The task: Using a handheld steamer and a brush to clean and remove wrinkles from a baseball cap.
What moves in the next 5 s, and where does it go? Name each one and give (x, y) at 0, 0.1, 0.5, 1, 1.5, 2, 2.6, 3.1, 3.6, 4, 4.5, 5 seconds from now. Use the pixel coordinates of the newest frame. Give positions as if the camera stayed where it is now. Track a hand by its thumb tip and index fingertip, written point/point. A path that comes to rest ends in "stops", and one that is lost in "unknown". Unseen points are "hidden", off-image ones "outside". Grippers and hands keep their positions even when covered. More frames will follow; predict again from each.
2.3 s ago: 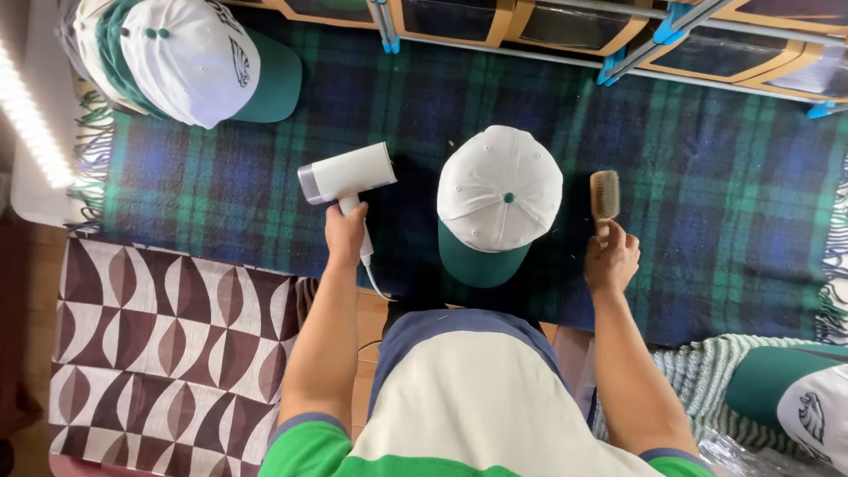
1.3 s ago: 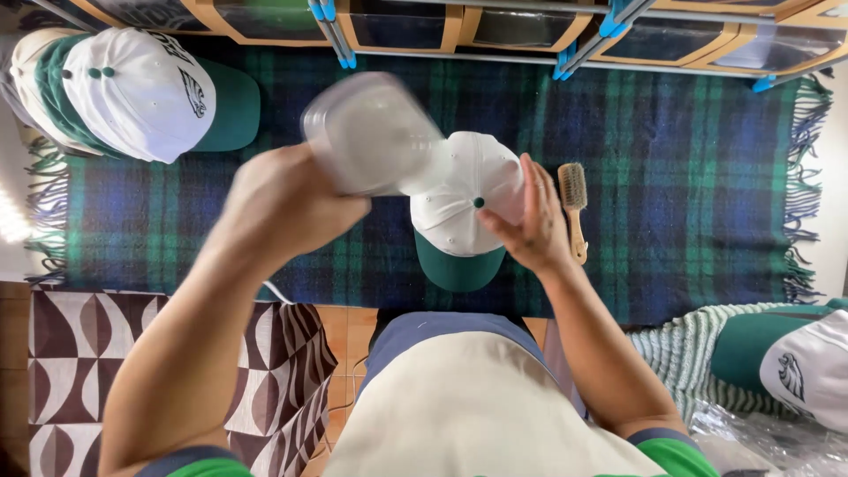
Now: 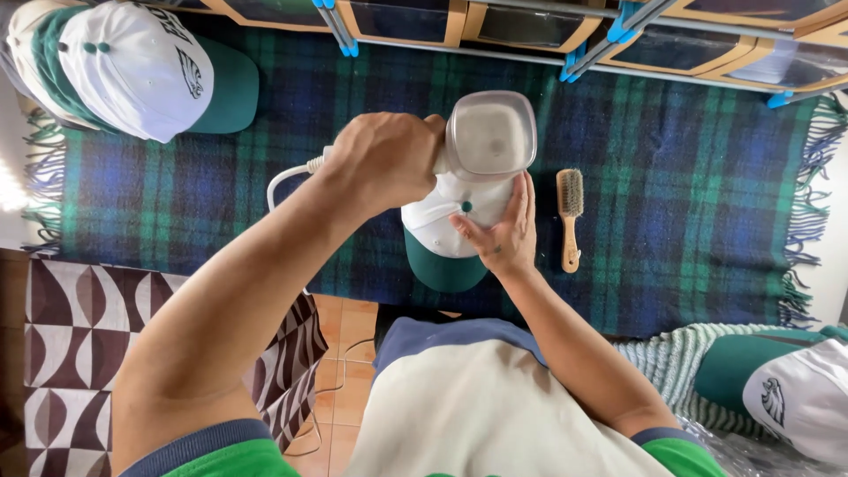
white handheld steamer: (486, 139) (484, 139) (485, 138) (478, 141) (487, 139) (494, 144) (505, 117) (474, 72) (447, 63) (512, 137) (504, 136) (423, 124)
left hand: (423, 172)/(430, 140) (417, 170)/(430, 141) (419, 167)/(430, 141) (413, 170)/(420, 145) (412, 168)/(429, 144) (421, 166)/(437, 144) (435, 139)/(452, 118) (433, 102)/(429, 89) (409, 97)/(403, 91) (438, 152)/(449, 146) (433, 149)/(443, 143) (394, 169)/(378, 154)
right hand: (450, 223)/(520, 172) (450, 224)/(518, 172) (448, 225)/(517, 172) (450, 223)/(518, 172) (450, 225)/(517, 171) (452, 223)/(518, 172) (450, 222)/(516, 164) (491, 187)/(510, 154) (502, 176)/(507, 151) (510, 188)/(502, 179) (512, 171)/(501, 178) (499, 170)/(495, 149)

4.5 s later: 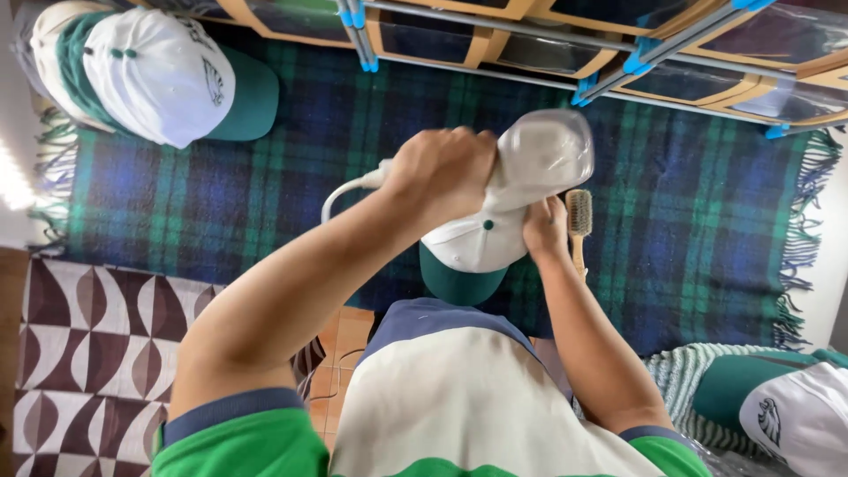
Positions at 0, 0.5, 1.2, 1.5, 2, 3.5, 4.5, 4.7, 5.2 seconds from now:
white handheld steamer: (538, 160) (458, 143) (398, 142) (390, 147) (407, 125) (484, 182) (487, 183) (398, 201) (372, 203)
left hand: (469, 169)/(477, 162) (428, 185)/(410, 169) (382, 179)/(376, 171) (375, 184)/(373, 175) (386, 167)/(381, 155) (432, 219)/(424, 189) (430, 215)/(430, 186) (390, 232)/(371, 219) (383, 234)/(378, 232)
right hand: (532, 191)/(520, 196) (522, 190)/(518, 169) (521, 190)/(520, 169) (523, 190)/(521, 169) (521, 191)/(522, 170) (518, 189)/(517, 161) (516, 183)/(515, 161) (518, 174)/(514, 158) (520, 176)/(514, 160)

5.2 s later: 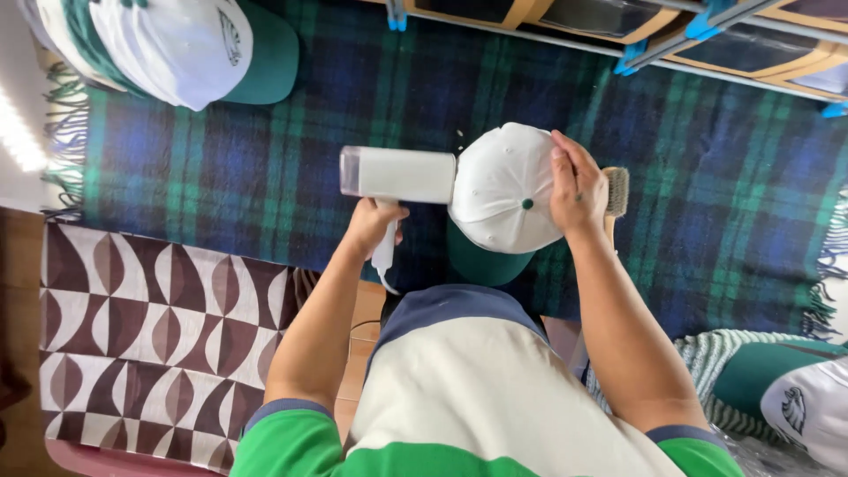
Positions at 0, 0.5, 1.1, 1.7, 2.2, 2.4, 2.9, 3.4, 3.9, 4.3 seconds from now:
white handheld steamer: (398, 176) (398, 164) (393, 196) (393, 186) (494, 167) (522, 153) (513, 152) (431, 210) (395, 189) (399, 151)
left hand: (409, 210)/(402, 207) (396, 199)/(392, 191) (404, 226)/(399, 216) (400, 218)/(390, 215) (456, 207)/(435, 180) (471, 194)/(456, 168) (451, 188)/(444, 167) (410, 235)/(395, 207) (405, 221)/(397, 213) (395, 189)/(388, 188)

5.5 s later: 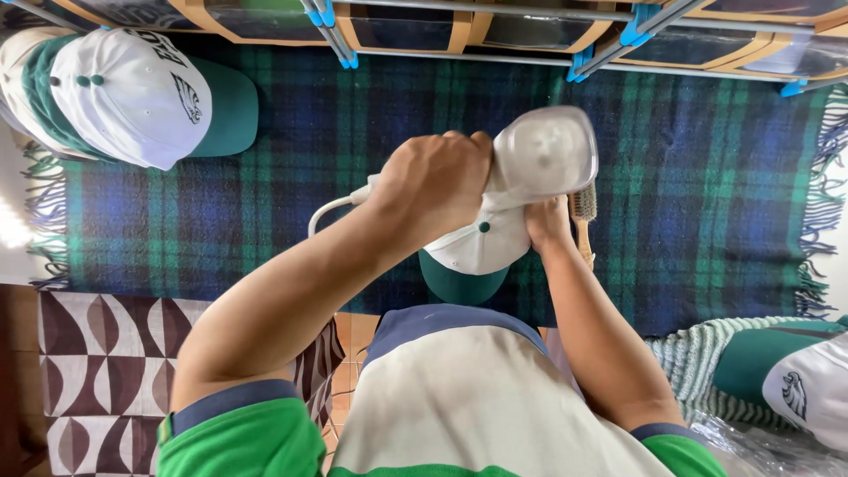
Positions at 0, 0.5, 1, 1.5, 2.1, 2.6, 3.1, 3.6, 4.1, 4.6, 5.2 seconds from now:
white handheld steamer: (539, 158) (552, 181) (535, 176) (531, 176) (513, 145) (378, 140) (363, 203) (429, 285) (699, 183) (540, 170) (534, 175)
left hand: (459, 188)/(470, 169) (472, 180)/(484, 173) (451, 177)/(455, 174) (450, 178)/(454, 182) (438, 167)/(445, 144) (366, 185)/(354, 177) (379, 237)/(371, 232) (464, 327)/(441, 290) (495, 180)/(494, 160) (463, 149)/(473, 150) (460, 151)/(468, 153)
right hand: (522, 174)/(511, 164) (520, 181)/(514, 173) (518, 191)/(518, 184) (532, 182)/(519, 181) (534, 197)/(524, 190) (520, 173)/(514, 156) (524, 171)/(517, 153) (447, 363)/(482, 311) (675, 235)/(709, 178) (534, 218)/(571, 198) (536, 224)/(568, 200)

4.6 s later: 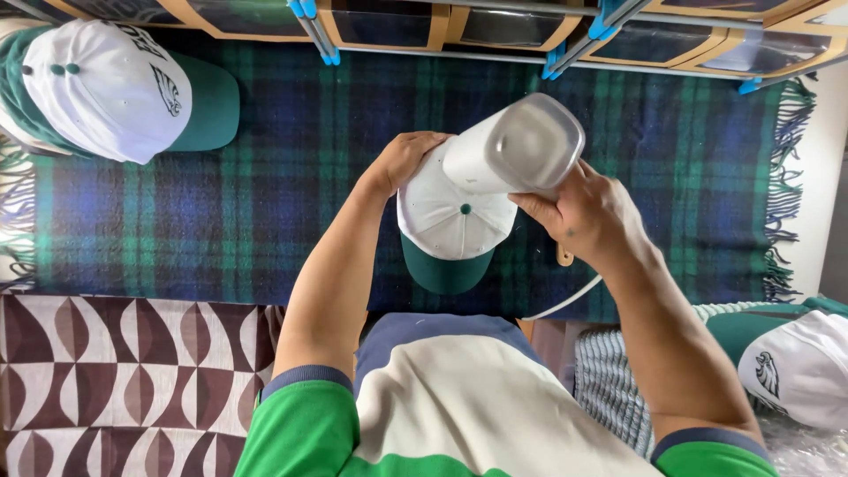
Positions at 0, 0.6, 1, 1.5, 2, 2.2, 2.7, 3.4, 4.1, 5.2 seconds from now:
white handheld steamer: (517, 147) (511, 152) (535, 191) (512, 125) (566, 159) (576, 162) (511, 107) (578, 207) (541, 187) (574, 230)
left hand: (442, 134)/(453, 136) (440, 136)/(448, 140) (439, 134)/(449, 140) (439, 136)/(450, 139) (438, 135)/(450, 139) (437, 137)/(448, 141) (437, 139)/(448, 143) (432, 133)/(440, 135) (465, 137)/(470, 132) (463, 136)/(464, 131)
right hand: (512, 194)/(547, 174) (514, 199)/(544, 175) (541, 231)/(569, 215) (510, 183)/(538, 148) (578, 175)/(574, 189) (577, 201)/(583, 220) (517, 159)/(536, 140) (575, 240)/(571, 236) (535, 227)/(564, 209) (567, 249)/(563, 256)

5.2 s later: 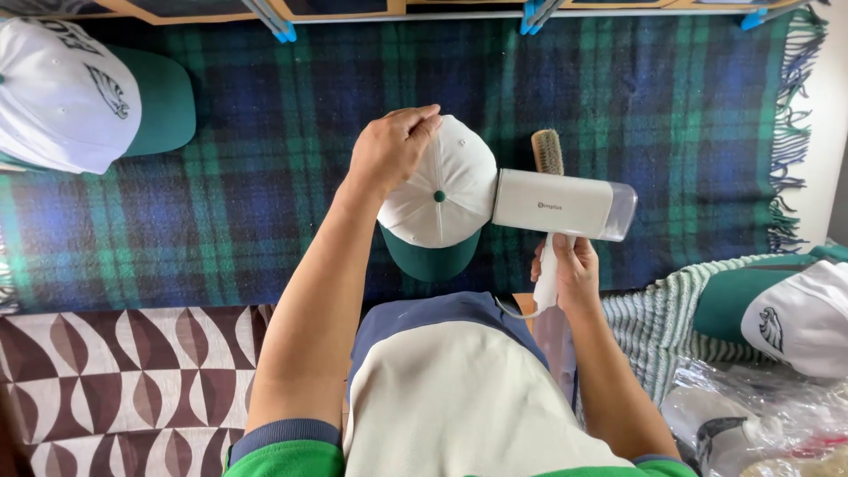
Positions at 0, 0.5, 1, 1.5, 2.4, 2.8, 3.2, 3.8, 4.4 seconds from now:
white handheld steamer: (563, 207) (563, 206) (565, 183) (545, 146) (529, 187) (546, 247) (515, 246) (520, 259) (511, 234)
right hand: (557, 228)/(553, 234) (561, 226)/(555, 238) (562, 214)/(565, 219) (555, 164)/(549, 178) (507, 215)/(539, 235) (529, 288)/(551, 276) (502, 291)/(536, 270) (502, 305)/(536, 295) (494, 273)/(527, 274)

